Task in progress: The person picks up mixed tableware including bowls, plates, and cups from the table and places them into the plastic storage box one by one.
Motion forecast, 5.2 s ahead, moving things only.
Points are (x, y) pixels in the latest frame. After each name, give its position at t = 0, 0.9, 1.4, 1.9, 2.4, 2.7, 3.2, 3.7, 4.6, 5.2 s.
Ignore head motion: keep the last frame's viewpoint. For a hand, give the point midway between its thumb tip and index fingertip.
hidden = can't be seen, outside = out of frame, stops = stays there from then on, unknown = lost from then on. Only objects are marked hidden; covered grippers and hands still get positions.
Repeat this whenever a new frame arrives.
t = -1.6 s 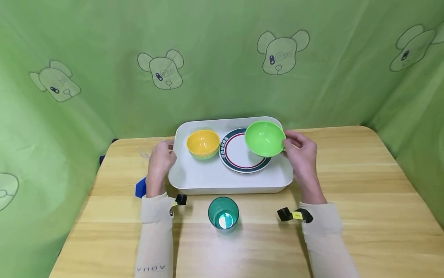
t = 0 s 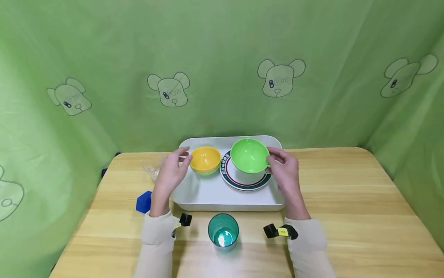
green plastic bowl: (250, 156) (238, 162) (233, 164) (232, 164) (230, 164) (226, 161) (213, 153) (203, 151) (205, 156) (205, 156)
left hand: (202, 152) (229, 158) (230, 159) (229, 159) (228, 158) (223, 157) (210, 152) (200, 150) (197, 154) (194, 152)
right hand: (278, 153) (266, 157) (261, 158) (260, 158) (258, 156) (255, 155) (258, 157) (258, 158) (261, 159) (264, 159)

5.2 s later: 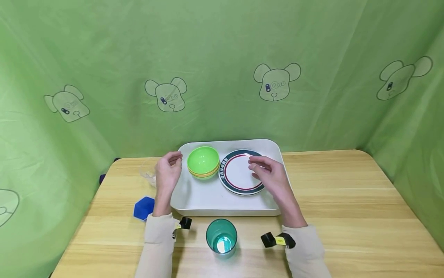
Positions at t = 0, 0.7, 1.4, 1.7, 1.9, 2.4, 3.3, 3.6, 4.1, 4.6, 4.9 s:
clear plastic cup: (148, 176) (148, 176) (148, 176) (148, 176) (148, 176) (158, 175) (155, 173) (155, 171) (159, 167) (168, 166) (174, 166)
left hand: (192, 156) (167, 156) (158, 164) (156, 167) (156, 167) (156, 170) (153, 167) (152, 166) (155, 161) (164, 160) (172, 159)
right hand: (262, 162) (272, 159) (288, 157) (294, 156) (296, 158) (295, 163) (295, 166) (295, 166) (295, 166) (294, 165) (290, 160)

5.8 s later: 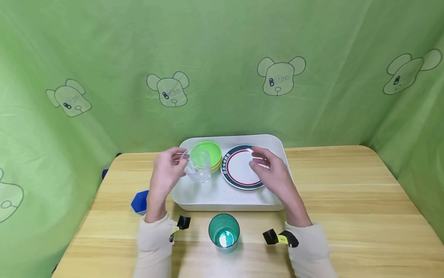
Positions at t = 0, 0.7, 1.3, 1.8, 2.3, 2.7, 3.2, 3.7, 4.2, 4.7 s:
clear plastic cup: (197, 165) (213, 169) (221, 171) (224, 172) (223, 176) (219, 181) (214, 184) (212, 184) (205, 187) (205, 187)
left hand: (198, 155) (215, 158) (223, 159) (226, 162) (217, 161) (198, 155) (188, 157) (188, 164) (187, 168) (187, 168)
right hand: (262, 155) (241, 161) (242, 163) (243, 165) (242, 167) (238, 169) (233, 172) (231, 173) stops

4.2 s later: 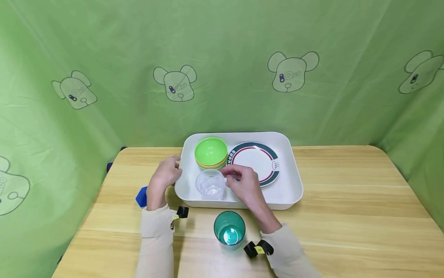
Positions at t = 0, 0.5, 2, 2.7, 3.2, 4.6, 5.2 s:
teal translucent cup: (230, 229) (230, 229) (230, 229) (229, 229) (229, 227) (230, 191) (235, 177)
right hand: (235, 174) (237, 172) (236, 209) (237, 214) (238, 211) (249, 174) (259, 164)

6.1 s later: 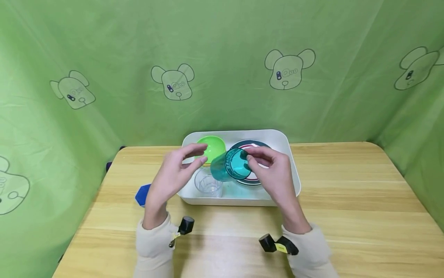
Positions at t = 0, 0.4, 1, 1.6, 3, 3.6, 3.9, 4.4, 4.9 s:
teal translucent cup: (231, 164) (229, 166) (222, 168) (207, 166) (207, 175) stops
left hand: (219, 154) (235, 161) (227, 157) (211, 152) (211, 160) (210, 159) (195, 155) (165, 165) (158, 176)
right hand: (257, 154) (253, 155) (244, 158) (241, 158) (259, 151) (260, 150) (260, 150) (267, 149) (277, 148)

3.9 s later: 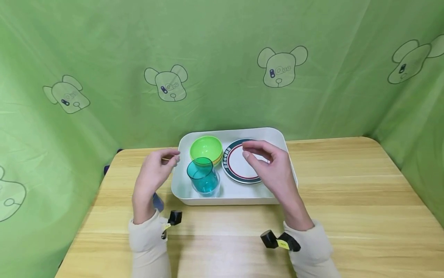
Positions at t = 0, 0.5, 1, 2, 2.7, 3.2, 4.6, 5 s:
blue hexagonal cup: (157, 202) (157, 202) (157, 202) (157, 202) (148, 198) (146, 187) (151, 160) (155, 157)
left hand: (191, 156) (161, 167) (155, 178) (160, 183) (156, 188) (150, 179) (151, 153) (156, 149)
right hand: (255, 149) (261, 147) (272, 146) (293, 150) (297, 154) stops

